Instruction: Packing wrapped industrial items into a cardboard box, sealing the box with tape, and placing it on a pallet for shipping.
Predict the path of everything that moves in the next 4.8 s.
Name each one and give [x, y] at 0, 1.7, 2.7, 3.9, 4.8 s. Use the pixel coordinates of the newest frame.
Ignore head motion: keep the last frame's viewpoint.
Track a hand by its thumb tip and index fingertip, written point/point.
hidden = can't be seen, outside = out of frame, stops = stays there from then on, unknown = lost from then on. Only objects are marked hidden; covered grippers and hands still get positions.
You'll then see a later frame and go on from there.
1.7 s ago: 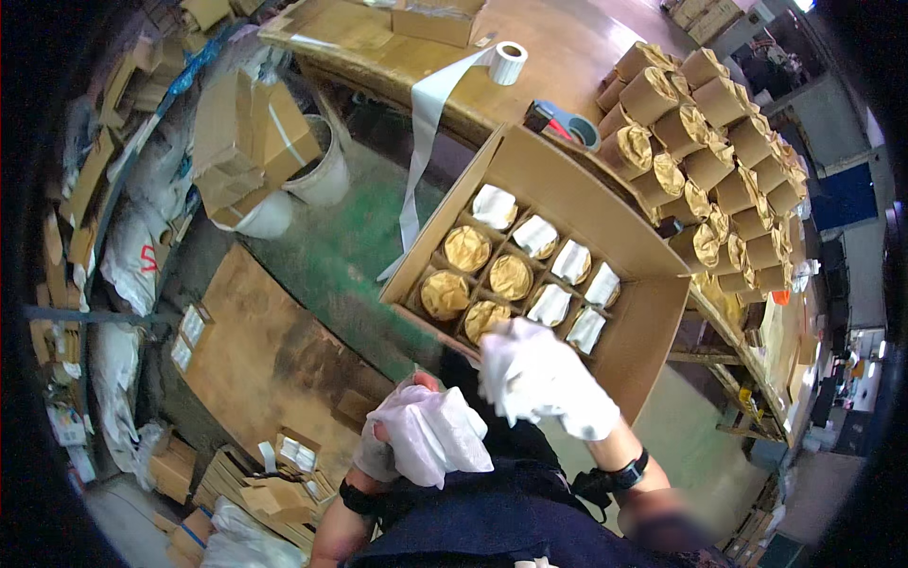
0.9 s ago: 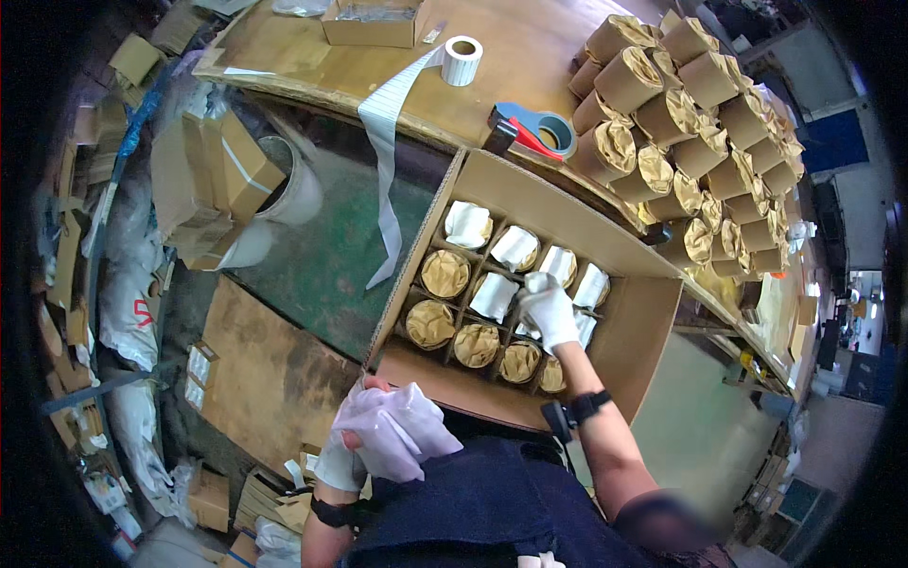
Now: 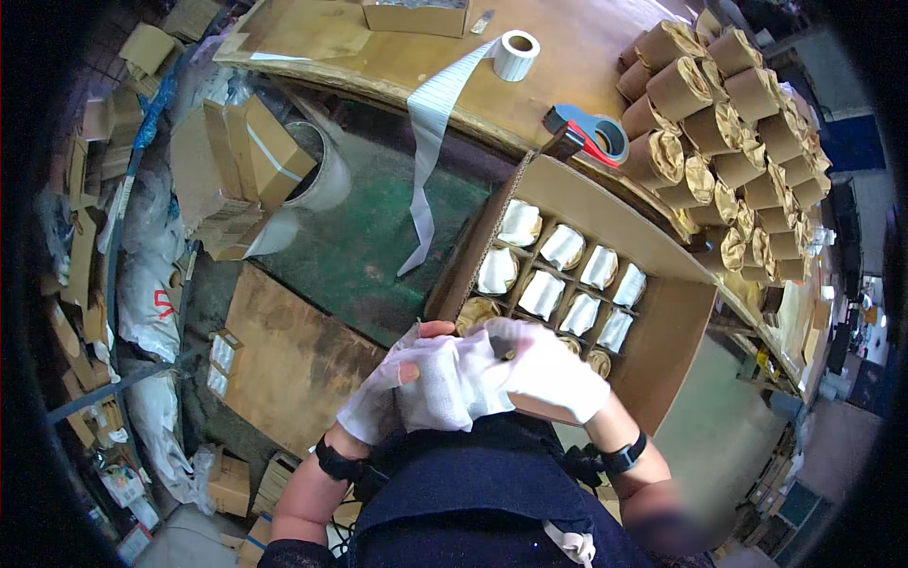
bunch of white packets: [447, 383] [478, 400] [545, 422] hidden hidden
left hand: [416, 369]/[447, 330] [488, 396]/[484, 362] [511, 432]/[521, 427] [488, 305]/[494, 304] [410, 140]/[397, 118]
right hand: [478, 363]/[474, 344] [528, 330]/[547, 348] [574, 331]/[557, 348] [587, 373]/[583, 372] [570, 109]/[557, 115]

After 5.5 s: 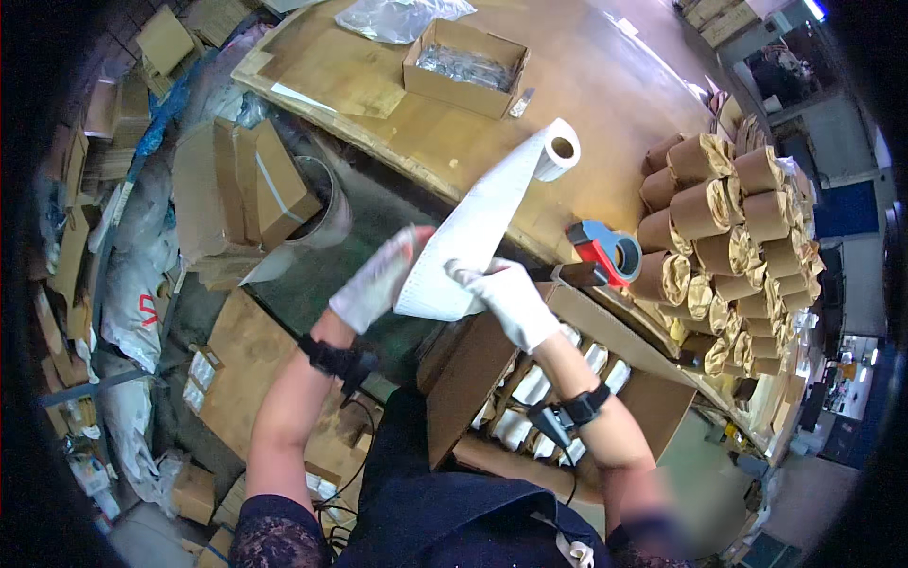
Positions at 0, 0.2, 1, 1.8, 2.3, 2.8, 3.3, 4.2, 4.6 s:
white label roll with trailing strip: [468, 234] [472, 253] [490, 320] [480, 298] [510, 326] [528, 330] [545, 325] [526, 324] [554, 330]
left hand: [413, 248]/[438, 242] [452, 328]/[459, 314] [472, 387]/[487, 376] [428, 401]/[433, 366] [470, 399]/[487, 398] [477, 395]/[498, 397] [470, 415]/[480, 395] [469, 398]/[478, 387] [480, 420]/[482, 400]
right hand: [451, 273]/[450, 270] [484, 265]/[474, 262] [497, 411]/[503, 352] [550, 316]/[550, 315] [545, 352]/[540, 333] [526, 409]/[532, 399] [574, 335]/[581, 333] [555, 384]/[551, 374] [601, 356]/[610, 351]

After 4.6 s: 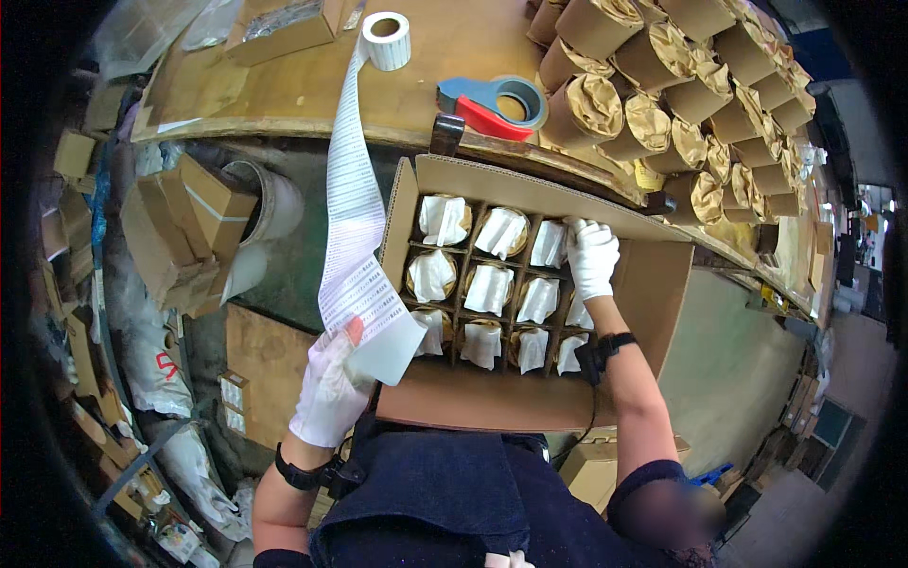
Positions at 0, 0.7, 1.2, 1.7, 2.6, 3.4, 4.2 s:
white label roll with trailing strip: [353, 206] [339, 219] [363, 203] [336, 221] [328, 207] [339, 200] [349, 207]
left hand: [376, 343]/[378, 319] [369, 313]/[399, 311] [362, 340]/[356, 305] [378, 331]/[398, 323] [329, 328]/[324, 298] [388, 321]/[397, 287] [385, 327]/[381, 295]
right hand: [568, 235]/[576, 226] [418, 328]/[418, 305] [607, 255]/[614, 249] [455, 291]/[454, 265] [440, 261]/[453, 251] [413, 308]/[413, 287] [436, 289]/[443, 255]

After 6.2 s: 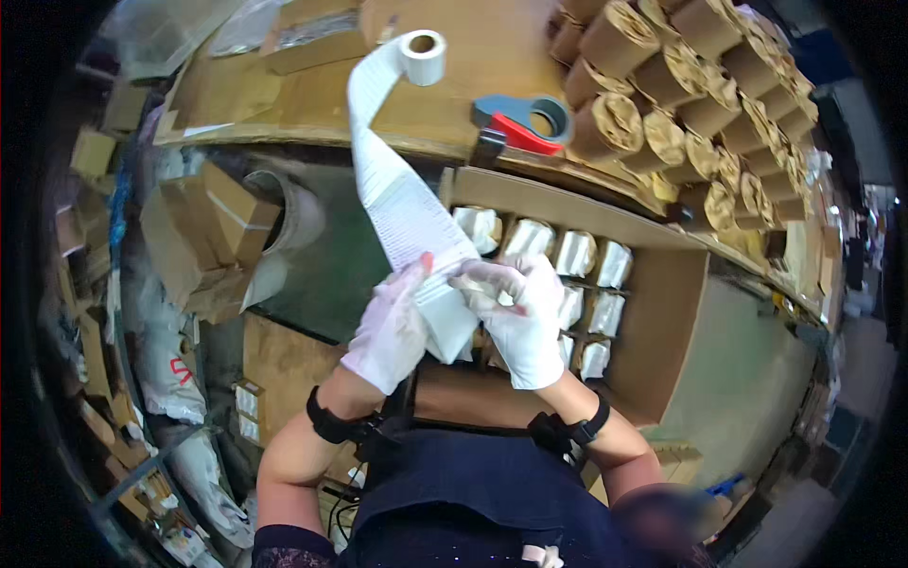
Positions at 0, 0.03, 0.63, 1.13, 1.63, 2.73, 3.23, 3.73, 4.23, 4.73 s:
white label roll with trailing strip: [397, 199] [394, 200] [366, 170] [407, 185] [348, 177] [371, 184] [370, 192] [390, 184] [369, 181] [392, 197]
left hand: [424, 293]/[438, 265] [420, 292]/[437, 265] [353, 277]/[353, 227] [421, 292]/[424, 265] [360, 269]/[357, 226] [421, 251]/[447, 241] [375, 241]/[418, 227] [413, 252]/[448, 239] [392, 223]/[420, 219] [393, 240]/[420, 236]
right hand: [466, 290]/[478, 270] [467, 290]/[479, 272] [625, 271]/[638, 273] [432, 281]/[444, 245] [473, 304]/[485, 297] [464, 265]/[477, 236] [520, 311]/[541, 293] [432, 259]/[442, 233] [539, 311]/[549, 310] [567, 324]/[581, 300]

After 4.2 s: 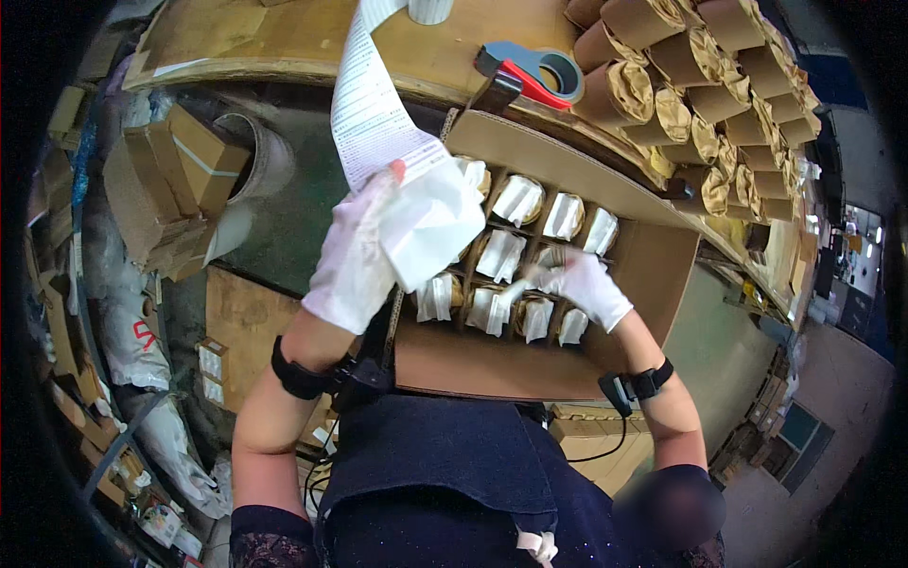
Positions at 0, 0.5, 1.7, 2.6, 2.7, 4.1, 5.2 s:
white label roll with trailing strip: [369, 114] [394, 134] [390, 128] [403, 115] [407, 114] [398, 124] [394, 135]
left hand: [393, 164]/[422, 162] [392, 183]/[420, 181] [403, 188]/[418, 197] [425, 218]/[443, 211] [426, 221]/[442, 213] [402, 199]/[446, 208] [419, 237]/[428, 216]
right hand: [532, 274]/[541, 273] [554, 289]/[570, 266] [575, 317]/[567, 326] [524, 206]/[517, 207] [527, 204]/[519, 206] [537, 206]/[537, 214] [563, 273]/[564, 275]

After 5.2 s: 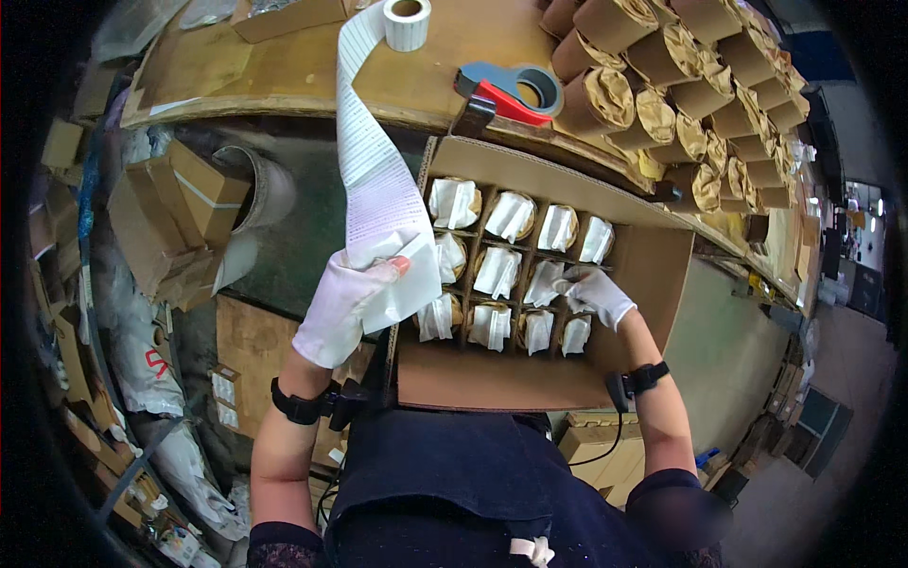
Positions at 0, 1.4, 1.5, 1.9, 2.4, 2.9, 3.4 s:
white label roll with trailing strip: [373, 170] [402, 175] [404, 176] [424, 172] [441, 170] [439, 183] [437, 184]
left hand: [404, 265]/[412, 244] [439, 297]/[445, 268] [448, 298]/[448, 267] [469, 334]/[444, 271] [477, 347]/[475, 279] [453, 297]/[458, 282] [456, 294]/[461, 285]
right hand: [555, 283]/[557, 285] [522, 232]/[498, 243] [533, 238]/[493, 275] [476, 305]/[467, 344] [519, 337]/[523, 356] [546, 351]/[549, 362] [530, 347]/[541, 360]

